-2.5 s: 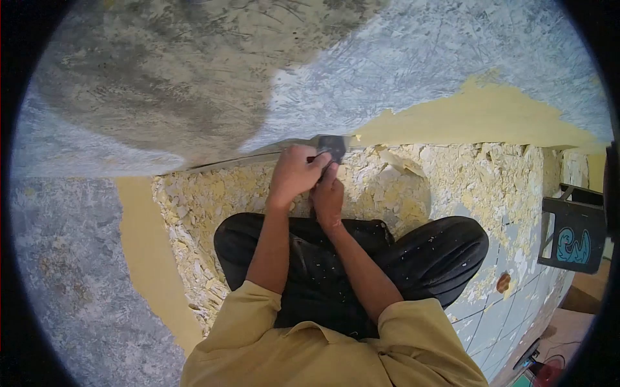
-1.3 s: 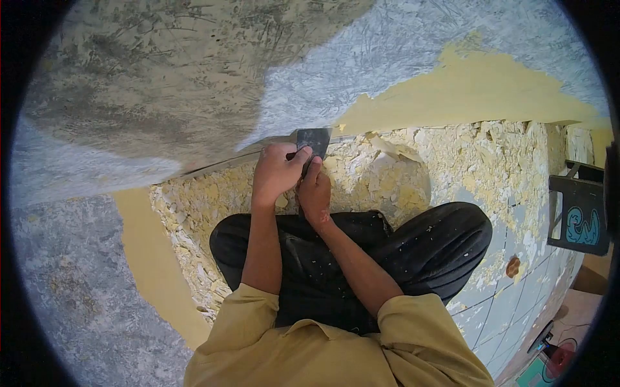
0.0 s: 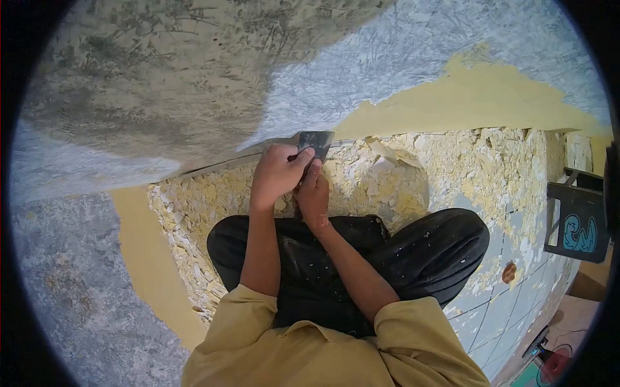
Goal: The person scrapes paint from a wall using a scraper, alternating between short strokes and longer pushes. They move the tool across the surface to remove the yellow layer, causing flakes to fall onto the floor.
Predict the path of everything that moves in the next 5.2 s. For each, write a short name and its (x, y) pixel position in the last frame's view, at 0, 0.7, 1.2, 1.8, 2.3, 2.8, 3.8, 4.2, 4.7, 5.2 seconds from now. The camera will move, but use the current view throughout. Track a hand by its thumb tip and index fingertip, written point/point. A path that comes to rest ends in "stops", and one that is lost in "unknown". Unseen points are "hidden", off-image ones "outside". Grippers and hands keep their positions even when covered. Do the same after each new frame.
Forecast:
metal paint scraper with dark handle: (313, 148) (314, 147) (343, 140) (326, 153) (330, 151) (326, 151) (333, 150) (337, 148) (367, 142) (333, 148)
left hand: (311, 152)/(300, 163) (311, 148)/(301, 162) (338, 141)/(330, 152) (324, 151)/(319, 156) (327, 150)/(323, 155) (324, 150)/(317, 156) (329, 148)/(323, 152) (331, 145)/(327, 155) (366, 142)/(361, 144) (330, 146)/(324, 154)
right hand: (318, 160)/(296, 183) (318, 158)/(303, 171) (342, 150)/(327, 159) (322, 162)/(298, 170) (327, 159)/(301, 170) (314, 164)/(297, 171) (314, 164)/(304, 168) (315, 163)/(306, 160) (353, 152)/(338, 142) (317, 168)/(306, 167)

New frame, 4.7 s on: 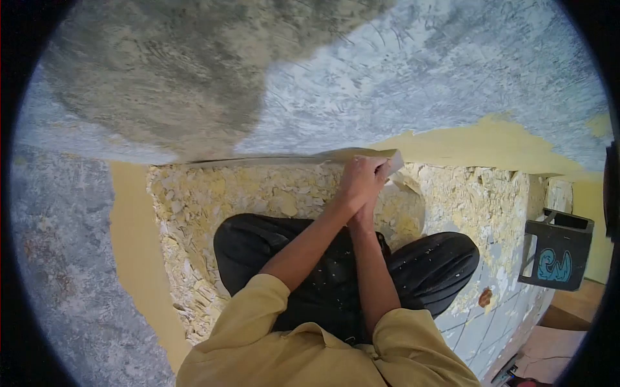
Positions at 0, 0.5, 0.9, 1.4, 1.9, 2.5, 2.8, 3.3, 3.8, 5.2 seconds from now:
metal paint scraper with dark handle: (389, 164) (357, 165) (357, 164) (365, 164) (360, 162) (359, 162) (378, 160) (359, 162) (358, 161) (403, 175)
left hand: (391, 164)/(382, 165) (357, 162)/(348, 169) (357, 162)/(349, 169) (365, 159)/(356, 167) (364, 161)/(352, 169) (364, 157)/(352, 163) (382, 158)/(372, 163) (364, 160)/(352, 167) (361, 162)/(351, 169) (406, 176)/(404, 169)
right hand: (375, 172)/(363, 160) (338, 180)/(325, 178) (328, 180)/(322, 175) (339, 174)/(338, 168) (340, 179)/(328, 169) (329, 184)/(330, 168) (349, 171)/(339, 162) (321, 183)/(324, 170) (320, 183)/(320, 172) (353, 170)/(333, 165)

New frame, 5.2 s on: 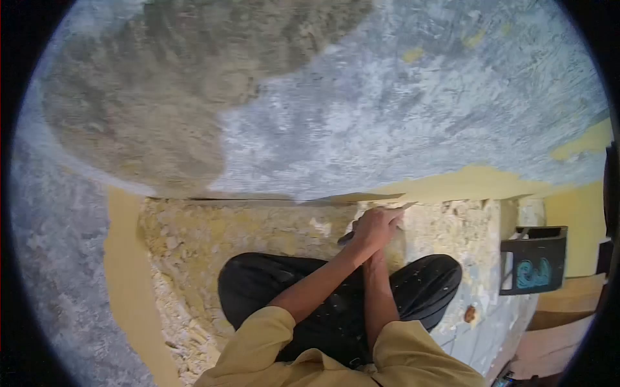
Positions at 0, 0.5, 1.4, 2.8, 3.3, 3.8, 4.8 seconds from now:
metal paint scraper with dark handle: (395, 214) (353, 205) (343, 204) (346, 203) (350, 202) (354, 201) (344, 202)
left hand: (398, 215)/(395, 209) (356, 210)/(340, 217) (354, 209)/(336, 220) (355, 209)/(343, 219) (357, 207)/(346, 218) (359, 206)/(348, 216) (350, 207)/(345, 216)
right hand: (352, 212)/(334, 208) (353, 214)/(333, 218) (328, 220)/(336, 213) (350, 215)/(333, 219) (355, 213)/(340, 221) (357, 212)/(341, 219) (349, 214)/(333, 224)

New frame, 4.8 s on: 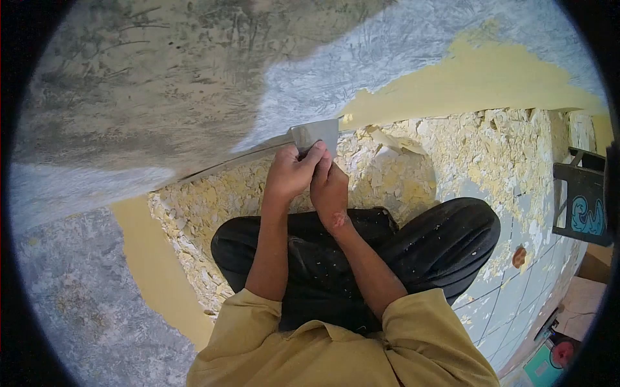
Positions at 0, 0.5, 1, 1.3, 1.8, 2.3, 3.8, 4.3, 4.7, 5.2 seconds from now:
metal paint scraper with dark handle: (315, 138) (319, 135) (315, 136) (325, 132) (333, 130) (336, 128) (323, 133) (318, 134) (317, 133) (324, 129)
left hand: (320, 144)/(321, 156) (327, 138)/(327, 152) (324, 140)/(320, 154) (333, 137)/(331, 151) (338, 135)/(342, 149) (341, 135)/(338, 148) (325, 133)/(328, 147) (325, 133)/(325, 150) (324, 133)/(328, 151) (330, 129)/(334, 148)
right hand: (323, 154)/(313, 168) (328, 150)/(321, 165) (323, 151)/(312, 165) (333, 147)/(323, 162) (330, 152)/(330, 154) (332, 150)/(326, 154) (326, 146)/(315, 174) (318, 155)/(310, 175) (322, 150)/(312, 176) (325, 148)/(318, 172)

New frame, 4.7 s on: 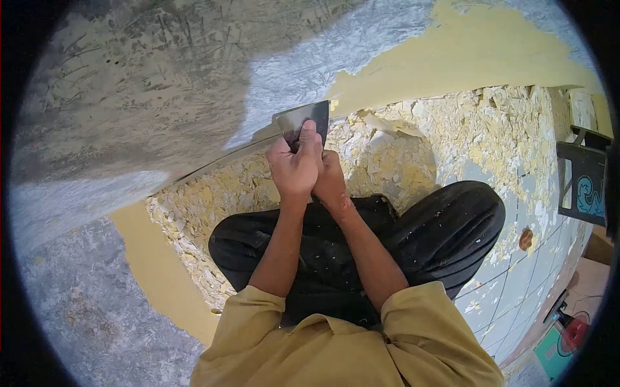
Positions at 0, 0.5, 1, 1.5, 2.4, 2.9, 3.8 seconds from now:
left hand: (310, 122)/(316, 140) (315, 117)/(322, 137) (305, 121)/(313, 142) (306, 124)/(310, 136) (316, 120)/(316, 135) (302, 130)/(299, 145) (317, 124)/(316, 137)

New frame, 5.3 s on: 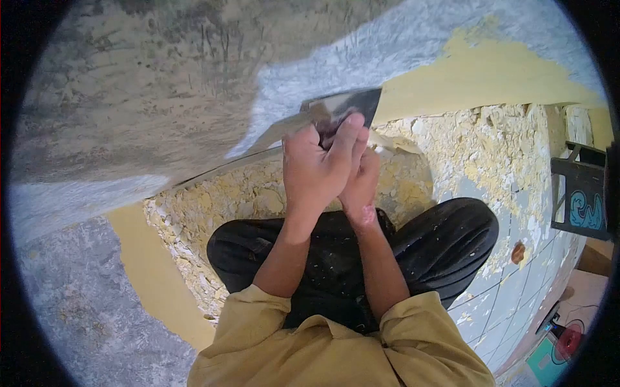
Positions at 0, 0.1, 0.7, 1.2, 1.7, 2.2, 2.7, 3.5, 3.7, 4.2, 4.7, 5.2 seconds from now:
metal paint scraper with dark handle: (344, 112) (330, 127) (316, 134) (323, 130) (308, 134) (318, 131) (328, 126) (325, 131) (322, 131) (326, 131) (339, 126) (311, 139)
left hand: (351, 121)/(347, 130) (338, 127)/(332, 134) (325, 139)/(311, 158) (333, 133)/(330, 146) (316, 133)/(311, 148) (327, 132)/(320, 145) (333, 123)/(331, 136) (331, 138)/(319, 157) (329, 139)/(317, 156) (336, 137)/(323, 149) (345, 131)/(334, 149) (318, 141)/(297, 162)
right hand: (351, 132)/(330, 151) (338, 141)/(320, 159) (325, 150)/(302, 173) (327, 153)/(312, 172) (329, 150)/(293, 175) (319, 155)/(302, 188) (314, 169)/(312, 175) (338, 148)/(307, 181) (337, 151)/(300, 179) (341, 149)/(299, 167) (341, 148)/(317, 158) (323, 156)/(295, 189)

